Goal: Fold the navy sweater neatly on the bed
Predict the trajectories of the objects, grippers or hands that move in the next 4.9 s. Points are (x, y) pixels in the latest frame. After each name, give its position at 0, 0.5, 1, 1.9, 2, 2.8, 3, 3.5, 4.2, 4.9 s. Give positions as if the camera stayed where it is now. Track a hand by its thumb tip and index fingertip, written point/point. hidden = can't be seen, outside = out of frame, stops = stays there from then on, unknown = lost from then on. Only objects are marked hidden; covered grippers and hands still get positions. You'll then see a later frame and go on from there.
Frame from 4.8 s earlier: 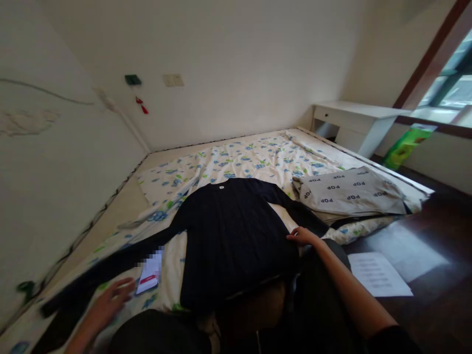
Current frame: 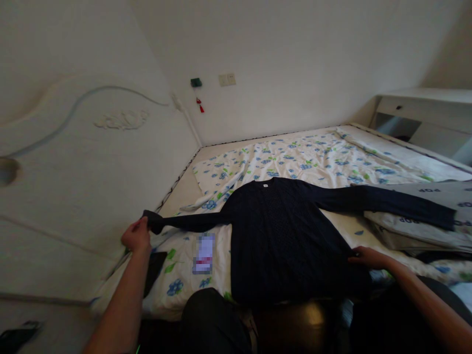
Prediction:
navy sweater: hidden (286, 237) (285, 237) (285, 236) (285, 236) (275, 231) (273, 230) (273, 230) (280, 228) (278, 228)
right hand: (346, 263)/(349, 261) (347, 264)/(351, 264) (347, 261)/(357, 266) (362, 234)/(366, 233) (378, 215)/(379, 210) (386, 161)/(390, 156) (302, 172)/(305, 158) (313, 208)/(309, 199) (323, 201)/(322, 199) (321, 204)/(316, 202)

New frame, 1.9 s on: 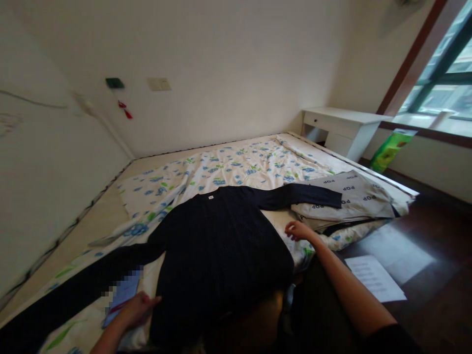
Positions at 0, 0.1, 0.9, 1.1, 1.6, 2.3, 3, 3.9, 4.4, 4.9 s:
navy sweater: (220, 254) (220, 254) (207, 250) (204, 250) (215, 247) (221, 244) (218, 245) (218, 252) (219, 251) (220, 250)
left hand: (170, 292)/(153, 299) (173, 282)/(160, 287) (180, 252)/(177, 240) (176, 252)/(175, 242) (174, 251)/(177, 244) (183, 255)/(187, 248) (184, 253)/(188, 250) (33, 343)/(41, 334) unknown
right hand: (283, 233)/(286, 231) (291, 214)/(294, 210) (293, 169)/(296, 165) (230, 186)/(232, 171) (250, 216)/(246, 208) (260, 208)/(260, 206) (259, 211)/(255, 209) (240, 232)/(238, 227) (242, 228)/(238, 225) (247, 232)/(242, 229)

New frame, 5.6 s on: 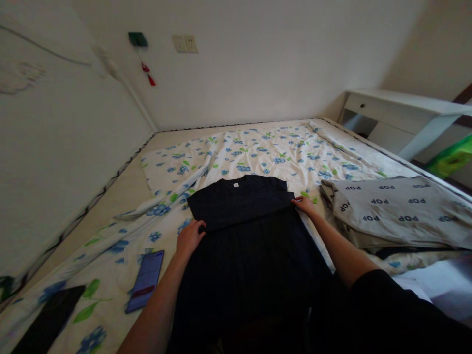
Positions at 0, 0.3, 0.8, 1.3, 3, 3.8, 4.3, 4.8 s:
navy sweater: (247, 241) (244, 239) (245, 238) (246, 240) (245, 236) (249, 241) (251, 242) (255, 252)
left hand: (205, 232)/(207, 228) (189, 230)/(190, 229) (198, 238)/(194, 238) (217, 204)/(216, 201) (203, 194)/(199, 197) (202, 217)/(194, 216) (212, 272)/(201, 267) outside/(193, 328)
right hand: (293, 200)/(295, 200) (288, 191)/(288, 190) (294, 202)/(294, 200) (294, 202)/(294, 201) (288, 201)/(291, 200) (289, 206)/(293, 207) (305, 246)/(313, 241) unknown

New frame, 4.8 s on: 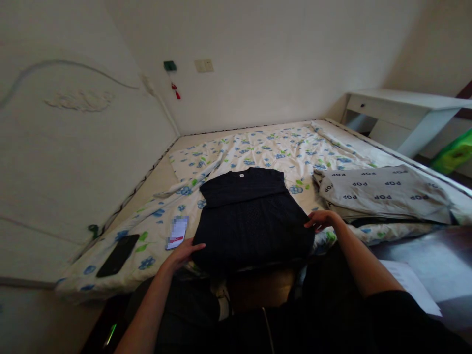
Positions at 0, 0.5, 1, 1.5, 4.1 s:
left hand: (209, 248)/(207, 243) (205, 269)/(195, 268) (203, 270)/(192, 270) (206, 225)/(201, 225) (213, 204)/(210, 205)

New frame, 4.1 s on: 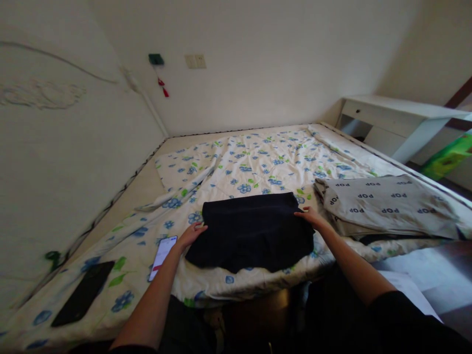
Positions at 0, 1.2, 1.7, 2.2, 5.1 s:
navy sweater: (251, 231) (254, 220) (254, 228) (252, 225) (256, 234)
left hand: (210, 225)/(205, 225) (221, 249)/(211, 251) (213, 242)/(202, 247) (211, 216)/(206, 217) unknown
right hand: (294, 213)/(301, 210) (293, 232)/(300, 228) (300, 226)/(309, 227) (293, 203)/(295, 202) (300, 231)/(306, 230)

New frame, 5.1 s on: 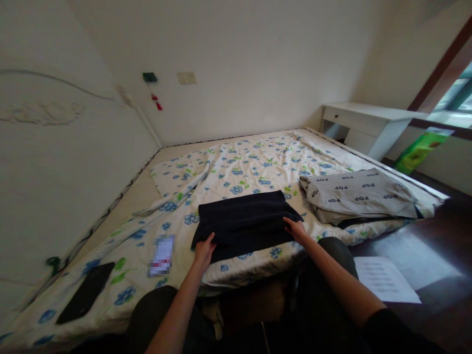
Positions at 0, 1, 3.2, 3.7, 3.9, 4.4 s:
right hand: (282, 218)/(287, 218) (283, 198)/(286, 198) (297, 222)/(302, 216) (290, 211)/(292, 210) (289, 214)/(290, 215) (288, 215)/(291, 211)

